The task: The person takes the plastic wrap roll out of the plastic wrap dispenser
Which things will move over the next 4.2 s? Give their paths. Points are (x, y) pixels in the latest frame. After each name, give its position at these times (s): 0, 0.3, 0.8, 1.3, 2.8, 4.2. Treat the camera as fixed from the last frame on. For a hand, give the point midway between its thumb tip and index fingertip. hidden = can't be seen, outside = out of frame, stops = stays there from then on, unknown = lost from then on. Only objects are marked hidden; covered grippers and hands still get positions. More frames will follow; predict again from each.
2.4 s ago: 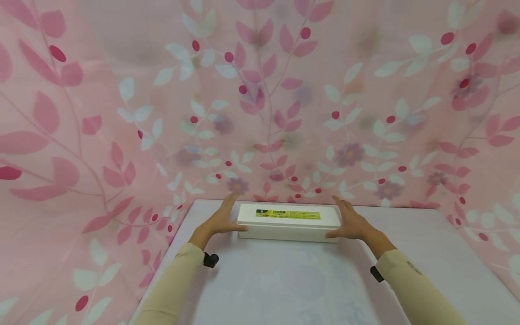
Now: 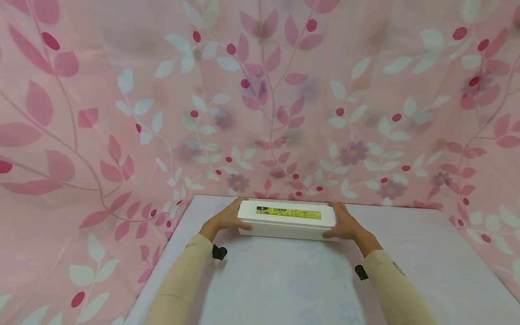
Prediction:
white dispenser lid with green label: (288, 214) (287, 214) (287, 214) (288, 212) (288, 214) (286, 232)
left hand: (250, 215) (250, 215) (249, 214) (250, 213) (248, 216) (243, 234)
right hand: (324, 220) (324, 221) (324, 220) (326, 220) (328, 220) (329, 237)

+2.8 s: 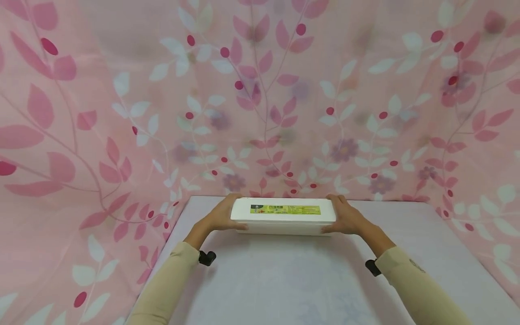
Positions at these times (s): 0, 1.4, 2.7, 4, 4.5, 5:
white dispenser lid with green label: (284, 210) (282, 228) (282, 239) (279, 243) stops
left hand: (245, 214) (240, 231) (240, 242) (236, 245) stops
right hand: (322, 215) (323, 232) (322, 243) (319, 247) stops

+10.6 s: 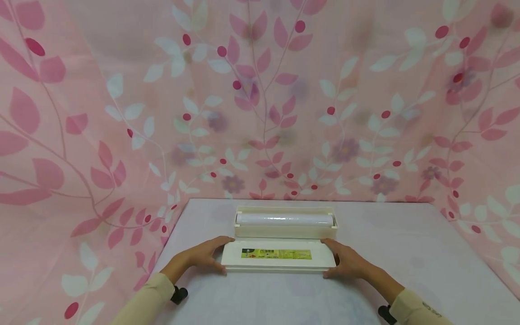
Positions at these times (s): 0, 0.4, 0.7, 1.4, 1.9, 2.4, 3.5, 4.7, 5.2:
right hand: (321, 259) (321, 258) (321, 258) (321, 258) (322, 258) (321, 257) (326, 257) (354, 236) (356, 232)

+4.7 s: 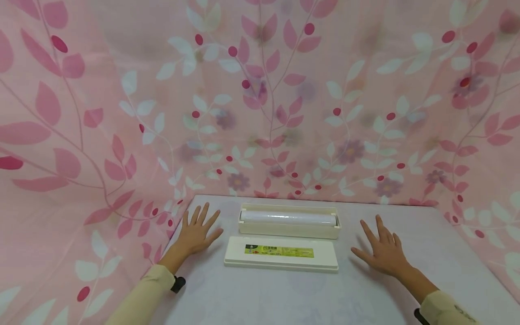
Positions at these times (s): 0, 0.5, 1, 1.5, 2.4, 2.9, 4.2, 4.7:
right hand: (357, 236) (359, 232) (359, 232) (360, 228) (353, 221) (344, 217) (309, 210) (306, 207)

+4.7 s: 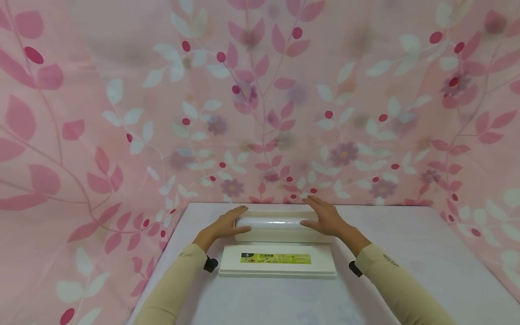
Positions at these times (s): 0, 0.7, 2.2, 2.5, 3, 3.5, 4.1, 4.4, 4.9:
right hand: (301, 212) (297, 214) (298, 222) stops

